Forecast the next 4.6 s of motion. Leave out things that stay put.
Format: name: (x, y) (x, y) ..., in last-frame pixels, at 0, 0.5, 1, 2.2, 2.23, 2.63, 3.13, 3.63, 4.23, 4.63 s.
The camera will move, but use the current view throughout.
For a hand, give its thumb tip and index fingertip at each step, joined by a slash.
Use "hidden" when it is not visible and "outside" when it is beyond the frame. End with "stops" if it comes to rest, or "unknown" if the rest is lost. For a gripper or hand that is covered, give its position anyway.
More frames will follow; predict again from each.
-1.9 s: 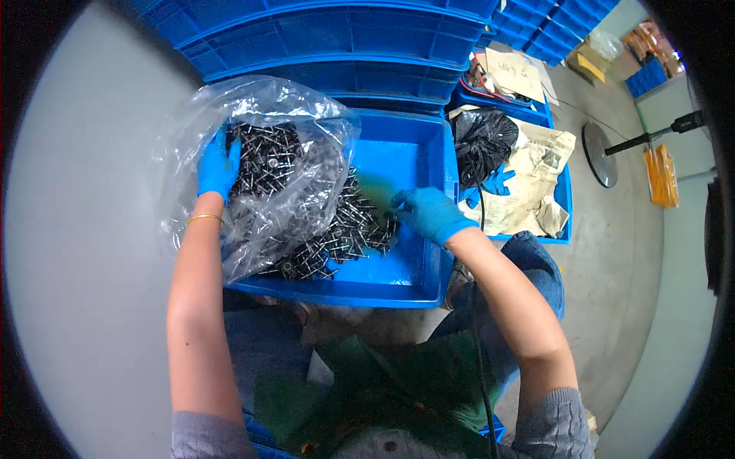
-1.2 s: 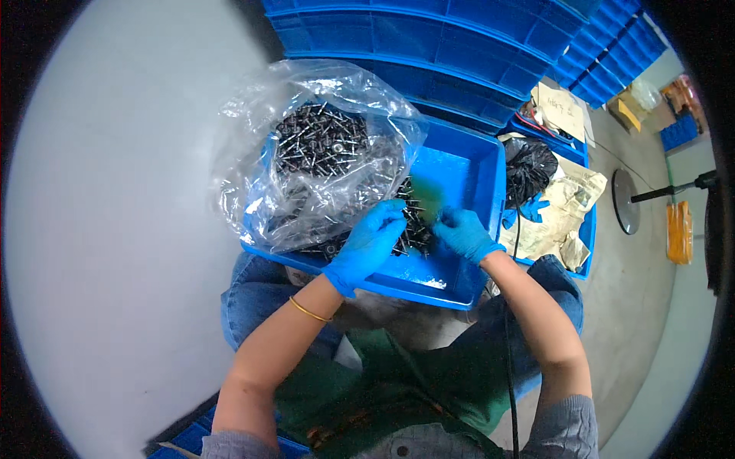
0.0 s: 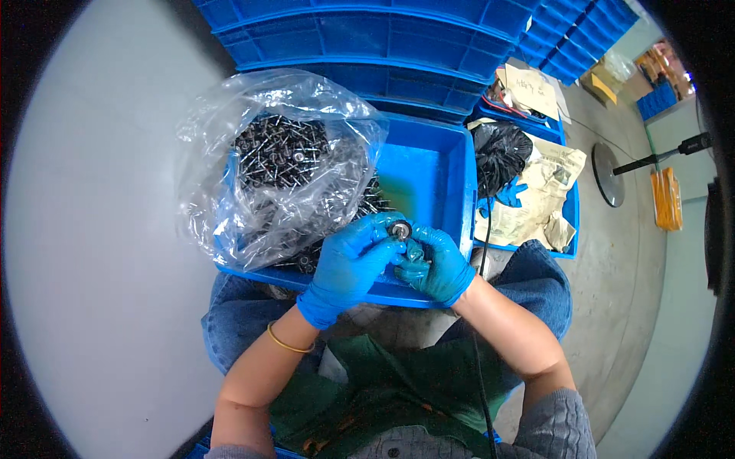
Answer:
black metal rotor with shaft: (400, 231) (400, 232) (372, 210) (360, 220) (360, 222) hidden hidden hidden hidden hidden
black metal rotor with shaft: hidden hidden hidden (407, 211) (407, 211) (398, 225) (395, 227) (400, 224) (354, 229) (354, 229)
left hand: (395, 246)/(398, 222) (387, 230)/(396, 221) (360, 209)/(373, 202) (356, 210)/(366, 207) (360, 212)/(369, 209) (390, 220)/(398, 212) (400, 239)/(399, 213) (383, 223)/(396, 216) (360, 211)/(367, 196) (357, 208)/(364, 195)
right hand: (411, 223)/(399, 235) (409, 223)/(397, 238) (410, 225)/(412, 224) (417, 206)/(408, 219) (418, 207)/(408, 219) (404, 216)/(395, 235) (404, 220)/(401, 234) (405, 216)/(395, 230) (409, 225)/(407, 226) (411, 239)/(410, 233)

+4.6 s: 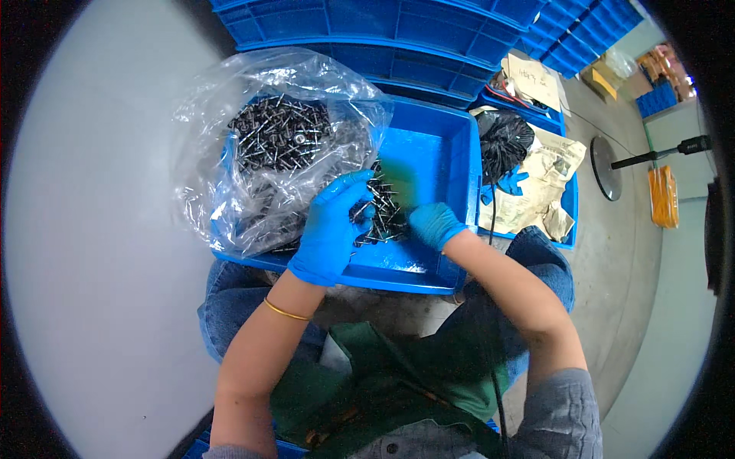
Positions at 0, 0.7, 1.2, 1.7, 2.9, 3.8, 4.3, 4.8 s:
black metal rotor with shaft: hidden (404, 213) (402, 202) (395, 206) (352, 198) hidden hidden hidden
bunch of black metal rotors: hidden (369, 207) (379, 228) (379, 230) (357, 220) (368, 224) (384, 216) (378, 221)
left hand: (363, 189)/(370, 177) (395, 209)/(399, 192) (389, 207)/(393, 195) (393, 227)/(402, 206) (357, 188)/(371, 194) (375, 202)/(382, 195) (414, 216)/(418, 191) (403, 215)/(403, 199)
right hand: (413, 224)/(412, 218) (406, 218)/(401, 200) (409, 217)/(413, 198) (410, 210)/(400, 200) (387, 209)/(384, 204) (429, 181)/(423, 194) (421, 189)/(408, 198) (423, 192)/(414, 205)

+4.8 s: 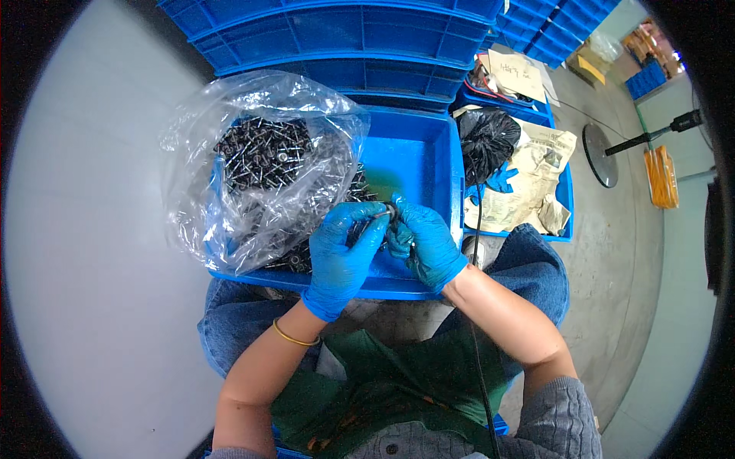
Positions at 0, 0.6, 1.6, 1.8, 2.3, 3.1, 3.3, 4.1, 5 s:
black metal rotor with shaft: (389, 211) (370, 216) (375, 229) (375, 228) hidden hidden hidden hidden hidden
black metal rotor with shaft: hidden hidden (412, 239) (412, 239) (379, 211) (394, 216) (393, 214) (385, 217) (378, 213)
bunch of black metal rotors: (356, 233) (356, 245) (361, 252) (360, 252) (357, 238) (360, 236) (358, 234) hidden hidden
left hand: (381, 226)/(379, 210) (374, 258)/(379, 217) (377, 258)/(388, 228) (375, 259)/(386, 226) (359, 207)/(370, 219) (393, 241)/(389, 207) (390, 234)/(387, 204) (375, 221)/(377, 222) (366, 218)/(370, 218)
right hand: (400, 201)/(391, 214) (375, 224)/(370, 215) (390, 219)/(379, 224) (393, 224)/(377, 218) (396, 203)/(387, 219) (404, 210)/(396, 224) (406, 210)/(395, 222) (401, 198)/(384, 212) (389, 218)/(373, 200)

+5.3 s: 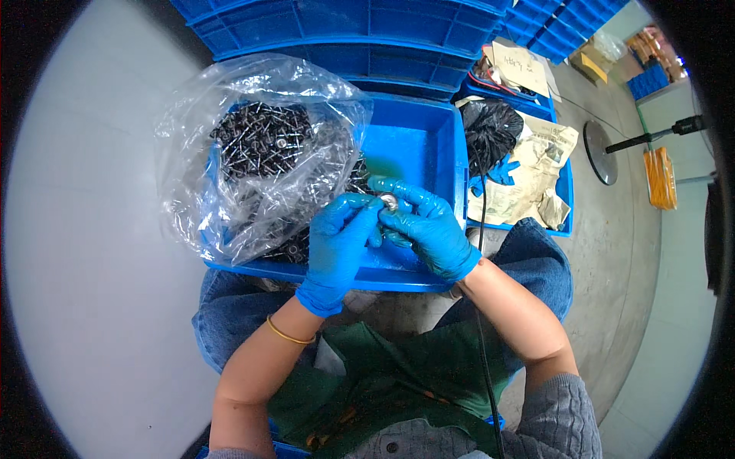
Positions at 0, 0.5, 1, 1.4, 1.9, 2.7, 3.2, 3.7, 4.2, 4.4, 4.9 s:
black metal rotor with shaft: hidden hidden (380, 210) (395, 213) (392, 210) (392, 212) (394, 212) (385, 212) hidden hidden hidden
bunch of black metal rotors: hidden (334, 212) (346, 218) (356, 223) (356, 223) (353, 242) (355, 220) (361, 218) (320, 205) (318, 205) (340, 210)
left hand: (374, 206)/(377, 209) (336, 182)/(347, 182) (356, 198)/(367, 190) (389, 226)/(389, 202) (392, 224)/(389, 204) (369, 215)/(383, 212) (384, 225)/(388, 202) (392, 216)/(391, 207) (324, 184)/(337, 171) (326, 188)/(334, 167) (366, 204)/(376, 189)
right hand: (389, 209)/(375, 193) (381, 225)/(382, 224) (393, 223)/(381, 208) (396, 227)/(386, 210) (396, 226)/(387, 209) (395, 228)/(384, 212) (395, 225)/(383, 210) (391, 224)/(381, 209) (391, 208)/(390, 208) (393, 217)/(395, 217) (413, 195)/(402, 205)

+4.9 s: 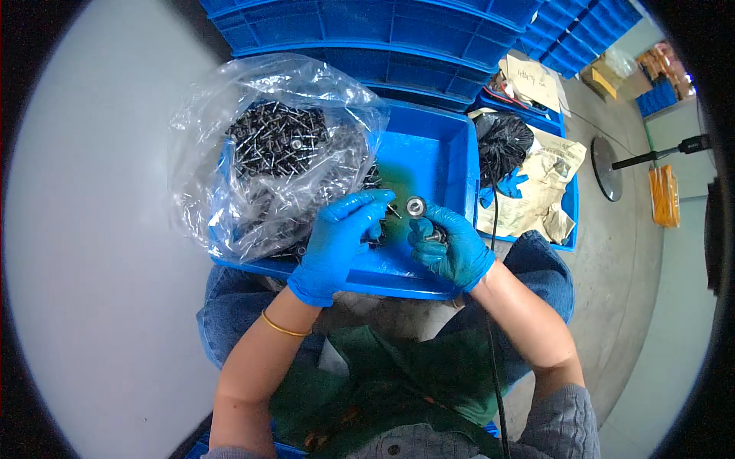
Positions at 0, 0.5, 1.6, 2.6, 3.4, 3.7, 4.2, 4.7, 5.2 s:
black metal rotor with shaft: hidden hidden hidden hidden (405, 209) (392, 199) (389, 211) (389, 216) hidden
bunch of black metal rotors: (354, 215) (374, 222) (376, 225) (323, 207) (370, 222) (369, 235) (373, 239) (375, 241) (363, 219)
left hand: (380, 210)/(390, 196) (402, 226)/(407, 202) (409, 236)/(407, 204) (326, 189)/(333, 175) (395, 223)/(395, 197) (381, 217)/(383, 201) (392, 251)/(393, 216) (376, 222)/(392, 215) (370, 216)/(372, 191)
right hand: (425, 204)/(414, 213) (420, 207)/(409, 223) (419, 206)/(413, 221) (366, 205)/(368, 208) (420, 202)/(408, 213) (414, 203)/(412, 188) (402, 217)/(388, 202) (405, 209)/(392, 207) (415, 191)/(396, 188)

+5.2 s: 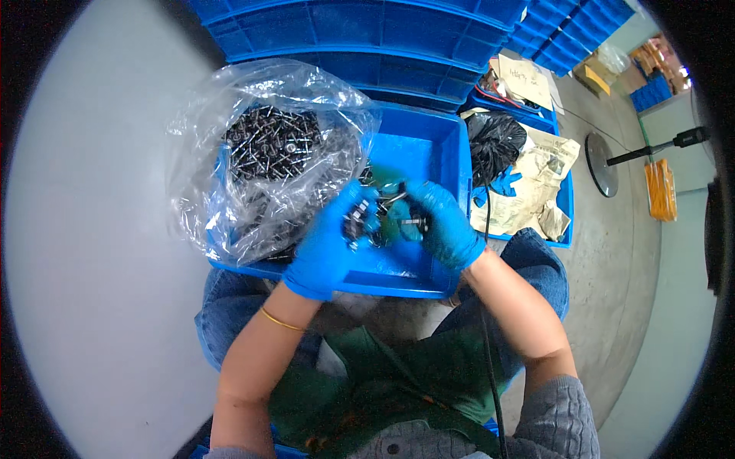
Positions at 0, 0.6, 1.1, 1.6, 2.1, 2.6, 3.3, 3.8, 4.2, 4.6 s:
black metal rotor with shaft: hidden hidden hidden (408, 210) (393, 202) (384, 214) (381, 214) hidden hidden hidden
bunch of black metal rotors: (356, 220) (306, 200) (313, 204) (329, 215) (346, 225) (366, 243) (367, 240) (318, 205) stops
left hand: (363, 217)/(365, 193) (295, 170)/(317, 166) (318, 188)/(329, 170) (384, 222)/(391, 203) (380, 216)/(377, 200) (387, 255)/(389, 215) (385, 258)/(393, 220) (330, 193)/(337, 176) (306, 179)/(324, 172) (317, 182)/(332, 172)
right hand: (407, 191)/(389, 188) (350, 218)/(348, 214) (352, 218)/(354, 217) (411, 205)/(399, 213) (411, 203)/(402, 209) (387, 226)/(378, 203) (398, 212)/(382, 206) (401, 186)/(391, 190) (349, 232)/(351, 230) (340, 243)/(341, 244)

